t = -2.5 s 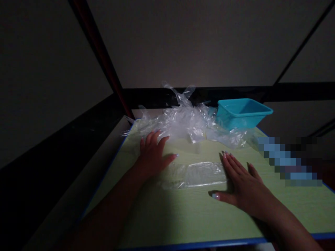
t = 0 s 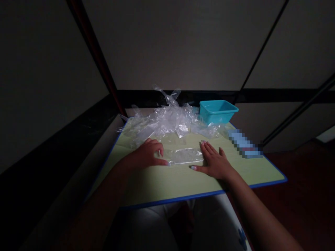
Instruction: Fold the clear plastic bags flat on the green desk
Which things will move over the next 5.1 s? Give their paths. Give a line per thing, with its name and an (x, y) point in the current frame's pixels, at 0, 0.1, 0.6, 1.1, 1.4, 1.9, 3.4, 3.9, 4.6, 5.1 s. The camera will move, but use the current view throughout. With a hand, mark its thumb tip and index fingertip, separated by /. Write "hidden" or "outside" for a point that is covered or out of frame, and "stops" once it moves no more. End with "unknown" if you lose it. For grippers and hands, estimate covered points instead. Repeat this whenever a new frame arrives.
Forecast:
left hand: (167, 162)/(162, 156) (165, 167)/(162, 162) (161, 167)/(158, 164) (156, 163)/(152, 166) (152, 160)/(148, 163) (232, 163)/(221, 147) (163, 158)/(158, 146) (220, 154)/(206, 143) (173, 155)/(170, 143) (201, 160)/(196, 147)

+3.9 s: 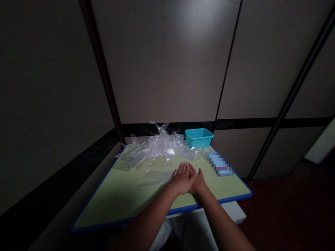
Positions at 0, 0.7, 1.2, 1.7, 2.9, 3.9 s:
left hand: (197, 172)/(189, 164) (161, 176)/(159, 166) (182, 179)/(180, 168) (184, 176)/(178, 167) (188, 176)/(183, 166) (150, 176)/(149, 167)
right hand: (183, 185)/(182, 166) (177, 181)/(185, 163) (180, 181)/(184, 164) (179, 181)/(185, 164) (179, 181)/(184, 164) (177, 177)/(184, 162)

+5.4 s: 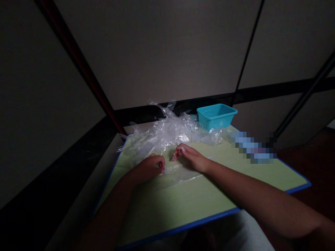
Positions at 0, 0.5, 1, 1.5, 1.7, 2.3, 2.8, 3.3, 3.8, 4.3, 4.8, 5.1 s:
right hand: (183, 150)/(177, 156) (176, 161)/(172, 167) (176, 163)/(172, 168) (176, 162)/(174, 167) (176, 161)/(175, 165) (176, 164)/(174, 169) (176, 163)/(174, 169) (176, 162)/(173, 166) (176, 164)/(174, 169) (176, 164)/(173, 169) (176, 163)/(171, 164) (176, 163)/(172, 165)

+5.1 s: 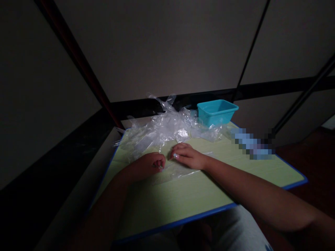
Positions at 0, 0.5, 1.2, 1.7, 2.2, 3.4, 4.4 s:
left hand: (160, 170)/(164, 170) (164, 173)/(161, 172) (168, 164)/(167, 143) (162, 173)/(160, 143) (163, 173)/(158, 141) (164, 166)/(157, 140) (165, 166)/(158, 141)
right hand: (175, 158)/(171, 160) (174, 159)/(173, 164) (175, 160)/(172, 164) (174, 165)/(171, 163) (173, 186)/(162, 160) (171, 187)/(162, 161) (169, 175)/(164, 155)

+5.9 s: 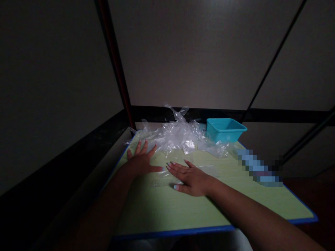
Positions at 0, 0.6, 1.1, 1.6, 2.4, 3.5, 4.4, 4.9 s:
left hand: (163, 171)/(156, 145) (161, 180)/(158, 149) (164, 177)/(161, 148) (164, 162)/(163, 158) (165, 167)/(162, 162) (168, 167)/(159, 162) (168, 164)/(164, 157) (166, 161)/(161, 157)

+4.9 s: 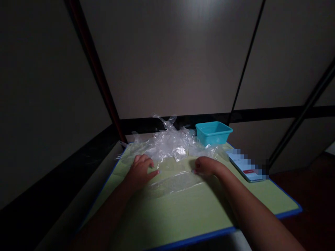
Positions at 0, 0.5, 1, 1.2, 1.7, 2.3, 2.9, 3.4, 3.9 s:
folded clear plastic glove-shaped bag: (174, 184) (174, 184) (179, 180) (180, 180) (181, 180) (183, 179) (183, 178) (183, 177) (180, 179)
left hand: (158, 172)/(153, 168) (160, 177)/(153, 178) (176, 184)/(177, 181) (178, 188)/(180, 184) (179, 192)/(181, 187) (178, 197)/(183, 187) (179, 197)/(184, 186) (180, 197)/(186, 186) (179, 182)/(182, 180)
right hand: (196, 172)/(199, 172) (199, 172)/(203, 170) (200, 171)/(204, 170) (201, 171)/(204, 169) (203, 171)/(205, 171) (199, 162)/(201, 164) (192, 155)/(194, 159) (186, 155)/(188, 158) (182, 158)/(184, 160)

